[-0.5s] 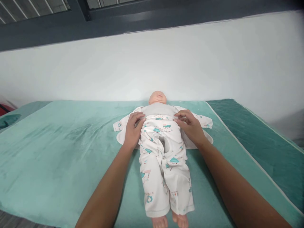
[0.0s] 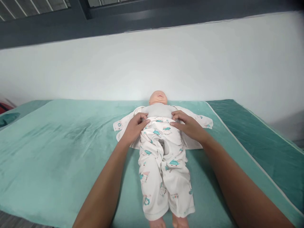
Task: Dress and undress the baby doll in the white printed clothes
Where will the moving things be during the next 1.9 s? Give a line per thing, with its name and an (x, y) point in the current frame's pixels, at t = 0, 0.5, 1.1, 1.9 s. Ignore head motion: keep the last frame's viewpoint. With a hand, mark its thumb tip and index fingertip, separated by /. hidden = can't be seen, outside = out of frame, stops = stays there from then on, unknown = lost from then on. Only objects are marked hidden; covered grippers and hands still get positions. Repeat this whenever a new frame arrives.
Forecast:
white printed baby pants: (163, 160) (162, 155) (162, 152) (162, 150)
left hand: (149, 121)/(147, 123) (147, 108)/(146, 111) (149, 106)/(148, 109) (148, 111)/(152, 107)
right hand: (171, 124)/(174, 124) (167, 109)/(169, 112) (167, 105)/(168, 109) (168, 107)/(163, 108)

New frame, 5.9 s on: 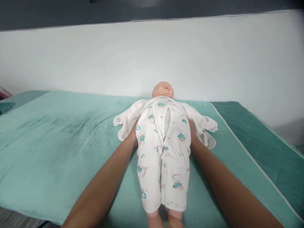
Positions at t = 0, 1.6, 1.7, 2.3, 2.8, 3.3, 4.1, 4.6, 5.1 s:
right hand: (176, 121)/(177, 123) (177, 122)/(173, 120) (177, 122)/(173, 120) (176, 123)/(172, 118) (182, 118)/(179, 115) (183, 117)/(180, 113) (162, 136)/(159, 137) (159, 191)/(163, 190) (157, 187)/(151, 184)

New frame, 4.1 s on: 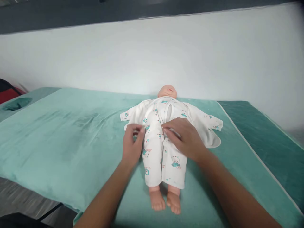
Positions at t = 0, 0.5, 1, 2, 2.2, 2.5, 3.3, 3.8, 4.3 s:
white printed baby pants: (165, 141) (165, 141) (164, 140) (166, 148) (166, 144) (167, 142) (168, 153) (165, 152) (164, 152)
left hand: (143, 131)/(143, 130) (144, 184)/(148, 177) (139, 180)/(141, 179) (162, 207)/(174, 201) (167, 192)/(177, 187) (162, 187)/(172, 186) (163, 223)/outside (155, 211)/(157, 202) (137, 164)/(139, 163)
right hand: (166, 130)/(163, 131) (161, 181)/(166, 180) (160, 178)/(154, 176) (176, 158)/(182, 167) (186, 178)/(195, 185) (187, 190)/(182, 187) (198, 220)/outside (195, 207)/(195, 216) (195, 129)/(192, 126)

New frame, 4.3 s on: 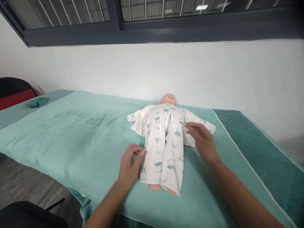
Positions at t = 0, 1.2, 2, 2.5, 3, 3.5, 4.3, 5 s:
left hand: (142, 153)/(144, 152) (150, 140)/(154, 138) (159, 138)/(160, 132) (152, 139)/(149, 144) (151, 138)/(149, 144) (137, 128)/(135, 124) (138, 125)/(135, 129) (156, 114)/(157, 116)
right hand: (189, 128)/(187, 126) (182, 117)/(181, 113) (172, 146)/(169, 142) (181, 146)/(177, 144) (186, 143)/(185, 148) (198, 134)/(201, 138) (176, 103)/(176, 108) (174, 106)/(172, 106)

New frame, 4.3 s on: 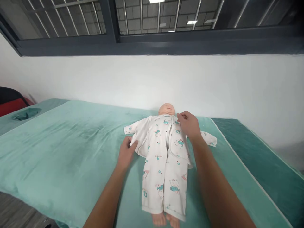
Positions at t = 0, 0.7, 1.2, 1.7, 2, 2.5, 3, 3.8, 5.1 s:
left hand: (137, 141)/(134, 144) (156, 129)/(158, 131) (167, 111)/(170, 112) (167, 114)/(167, 115) (170, 112)/(169, 113) (169, 112)/(169, 113) (169, 116)/(168, 112) (169, 114)/(171, 115) (164, 116)/(167, 115)
right hand: (177, 116)/(177, 121) (175, 118)/(172, 118) (175, 117)/(172, 116) (174, 118)/(171, 116) (173, 117)/(171, 114) (169, 114)/(169, 115) (168, 117)/(169, 114) (174, 116)/(170, 116) (174, 120)/(171, 118)

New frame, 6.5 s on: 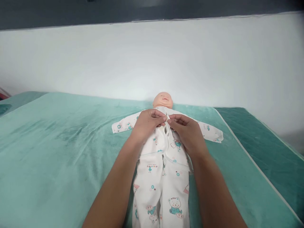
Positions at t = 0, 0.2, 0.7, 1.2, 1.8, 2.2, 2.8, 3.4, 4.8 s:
left hand: (169, 118)/(166, 120) (169, 118)/(166, 120) (167, 120)/(166, 117) (166, 122)/(165, 119) (165, 125)/(159, 132) (168, 137)/(166, 138) (165, 138)/(161, 140) (165, 136)/(164, 137) (167, 137)/(164, 138)
right hand: (168, 121)/(167, 119) (166, 123)/(167, 120) (166, 126)/(166, 117) (164, 128)/(168, 120) (167, 136)/(170, 138) (175, 140)/(177, 143) (168, 137)/(170, 145) (167, 137)/(168, 137) (163, 143)/(166, 139)

